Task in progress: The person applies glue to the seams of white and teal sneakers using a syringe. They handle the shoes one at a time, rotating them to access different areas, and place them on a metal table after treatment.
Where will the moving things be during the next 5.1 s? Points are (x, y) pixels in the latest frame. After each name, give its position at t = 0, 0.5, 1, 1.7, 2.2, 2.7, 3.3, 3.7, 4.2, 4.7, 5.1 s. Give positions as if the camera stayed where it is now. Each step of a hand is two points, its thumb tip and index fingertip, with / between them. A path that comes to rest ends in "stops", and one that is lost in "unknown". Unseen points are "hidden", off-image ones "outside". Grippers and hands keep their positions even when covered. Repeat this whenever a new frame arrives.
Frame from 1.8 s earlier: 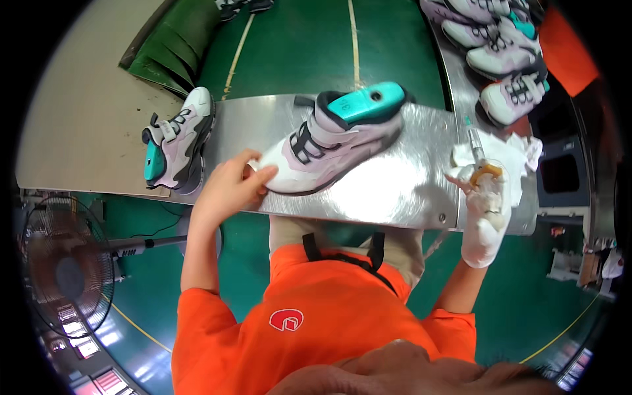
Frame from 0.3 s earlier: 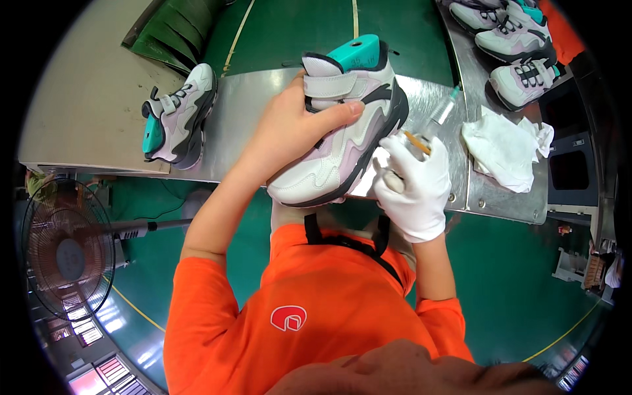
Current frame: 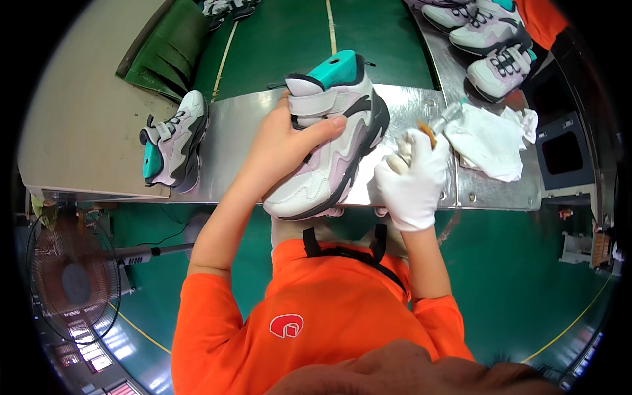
glue syringe with teal tip: (441, 120) (440, 108) (434, 124) (422, 126) (411, 124) (438, 115) (434, 101) (487, 170) (491, 182) (475, 170) (470, 173)
white and lilac sneaker with teal last: (328, 143) (331, 144) (328, 139) (327, 137) (322, 137) (325, 111) (334, 96) (279, 32) outside stops
left hand: (342, 123)/(318, 101) (344, 124)/(318, 101) (343, 113)/(321, 94) (346, 113)/(319, 96) (345, 115)/(322, 95) (342, 84)/(332, 77) (355, 75)/(337, 68) (291, 14)/(270, 16) outside (511, 53)/(534, 80) (481, 15)/(468, 0)
right hand: (389, 158)/(404, 137) (388, 135)/(406, 117) (377, 155)/(388, 141) (376, 140)/(392, 136) (369, 142)/(384, 136) (397, 132)/(411, 127) (396, 115)/(411, 107) (454, 183)/(490, 166) (452, 204)/(502, 195) (447, 206)/(469, 174) (433, 204)/(461, 176)

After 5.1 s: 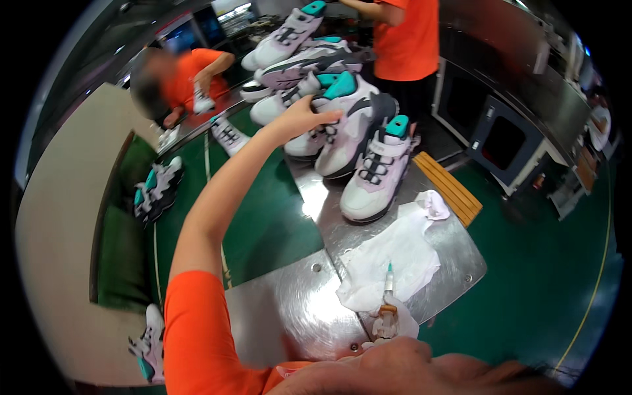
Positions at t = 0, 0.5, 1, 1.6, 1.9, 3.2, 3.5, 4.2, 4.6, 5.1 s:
glue syringe with teal tip: (388, 294) (377, 292) (377, 285) (374, 292) (382, 291) (272, 343) (270, 342) (280, 346) (325, 339) (342, 351)
white and lilac sneaker with teal last: (351, 126) (285, 156) (253, 312) (241, 306) (263, 338) hidden (250, 354) (255, 354) (256, 354) (260, 354)
left hand: (329, 117)/(316, 103) (296, 161)/(269, 129) (221, 312)/(214, 288) (202, 328)/(197, 311) (238, 372)/(229, 364) unknown
right hand: (358, 344)/(382, 300) (356, 329)/(377, 286) (355, 317)/(376, 273) (352, 326)/(373, 279) (360, 326)/(381, 281) (315, 370)/(287, 339) (312, 370)/(289, 337) (311, 369)/(300, 334) (377, 362)/(352, 325) (404, 381)/(362, 346)

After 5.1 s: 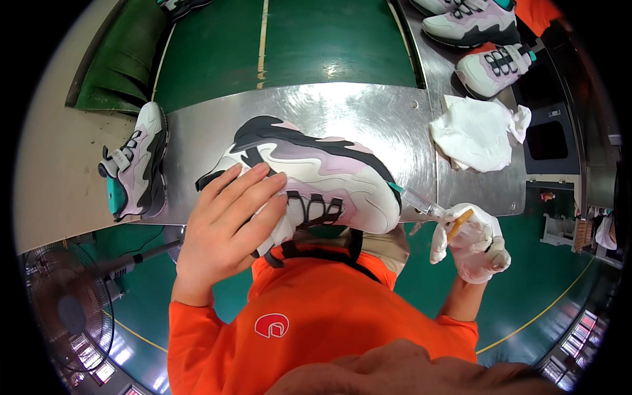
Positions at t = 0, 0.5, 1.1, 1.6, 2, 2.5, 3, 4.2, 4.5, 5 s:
glue syringe with teal tip: (431, 209) (427, 219) (431, 236) (407, 224) (387, 224) (426, 223) (427, 184) (462, 167) (445, 132) (353, 44)
white and lilac sneaker with teal last: (304, 183) (314, 195) (310, 200) (332, 178) (327, 161) (326, 185) (316, 188) (294, 177) (291, 169) (288, 163)
left hand: (263, 219)/(278, 203) (283, 245)/(279, 219) (288, 250)/(283, 224) (284, 217)/(290, 166) (283, 191)/(283, 134) (288, 231)/(286, 185) (276, 243)/(276, 207) (261, 215)/(277, 197) (273, 205)/(281, 200) (276, 206)/(280, 193)
right hand: (502, 267)/(445, 214) (484, 282)/(437, 227) (475, 301)/(426, 234) (385, 312)/(404, 238) (356, 291)/(381, 254) (385, 291)/(418, 247) (375, 244)/(420, 196) (448, 209)/(463, 170) (458, 190)/(452, 136) (344, 110)/(339, 60)

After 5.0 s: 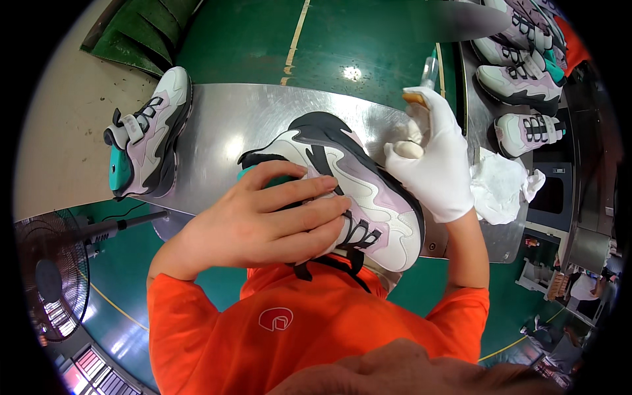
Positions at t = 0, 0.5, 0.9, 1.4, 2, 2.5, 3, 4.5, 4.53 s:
glue syringe with teal tip: (428, 81) (389, 58) (510, 170) (452, 277) (444, 276) (461, 272) (463, 221) (483, 239) (475, 227)
white and lilac sneaker with teal last: (341, 190) (343, 191) (350, 203) (360, 211) (359, 216) (371, 209) (353, 178) (367, 228) (362, 220)
left hand: (317, 229)/(328, 220) (316, 226)/(334, 220) (300, 236)/(324, 212) (303, 256)/(329, 232) (301, 255)/(327, 234) (310, 235)/(341, 196) (399, 219)/(411, 195) (391, 180)/(405, 102) (385, 170)/(395, 93)
right hand: (397, 142)/(410, 92) (373, 119)/(375, 78) (472, 187)/(509, 160) (460, 344)/(445, 279) (444, 345)/(437, 279) (449, 322)/(451, 263) (426, 243)/(465, 213) (507, 357)/(488, 224) (506, 350)/(481, 215)

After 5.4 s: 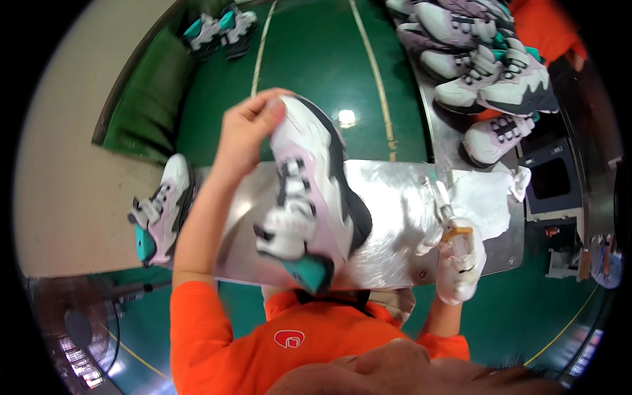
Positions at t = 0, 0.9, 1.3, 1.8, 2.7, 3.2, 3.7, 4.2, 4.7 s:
glue syringe with teal tip: (448, 215) (465, 228) (461, 227) (467, 220) (455, 266) (404, 271) (420, 273) (423, 281) (411, 290)
white and lilac sneaker with teal last: (518, 86) (518, 86) (516, 96) (390, 197) (312, 242) (307, 243) (309, 254) (308, 258) (308, 253)
left hand: (280, 97)/(288, 91) (490, 34)/(525, 50) (510, 47)/(536, 65) (324, 163)/(369, 136) (274, 269)/(284, 265) (272, 273)/(280, 271) (274, 284)/(281, 280) (282, 299)/(289, 293) (292, 298)/(289, 286)
right hand: (451, 282)/(450, 219) (433, 261)/(453, 233) (424, 255)/(454, 228) (438, 234)/(462, 214) (454, 291)/(452, 253) (463, 339)/(419, 275) (479, 333)/(426, 277) (469, 343)/(424, 284) (406, 372)/(413, 300)

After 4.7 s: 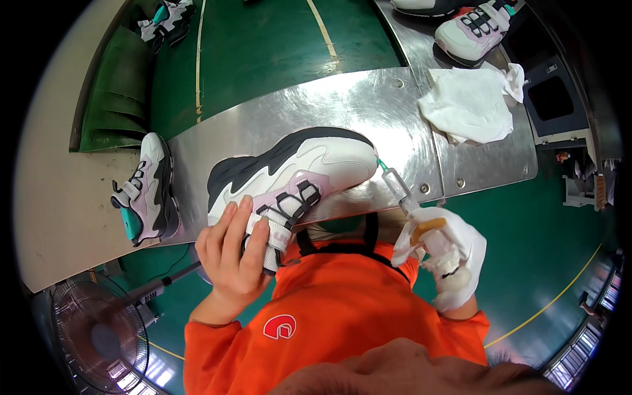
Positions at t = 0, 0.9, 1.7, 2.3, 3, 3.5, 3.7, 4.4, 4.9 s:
glue syringe with teal tip: (405, 197) (374, 182) (407, 173) (291, 97) (332, 120) (360, 134) (438, 104) (465, 140) (459, 129)
white and lilac sneaker with teal last: (286, 186) (296, 132) (274, 151) (247, 152) (261, 146) (263, 147) (274, 110) outside outside
white and lilac sneaker with teal last: (474, 33) (474, 33) (474, 33) (474, 33) (474, 33) (474, 33) (474, 33) (474, 33) (491, 43)
left hand: (275, 238)/(259, 219) (261, 168)/(242, 120) (351, 138)/(355, 113) (191, 99)/(203, 75) (194, 95)/(213, 86) (199, 91)/(217, 87) (221, 38)/(236, 41) outside (492, 18)/(508, 27)
right hand: (421, 311)/(410, 211) (365, 261)/(370, 201) (435, 281)/(408, 187) (401, 184)/(312, 95) (431, 179)/(349, 125) (453, 193)/(391, 131) (453, 177)/(444, 117) (429, 187)/(456, 148) (426, 161)/(450, 127)

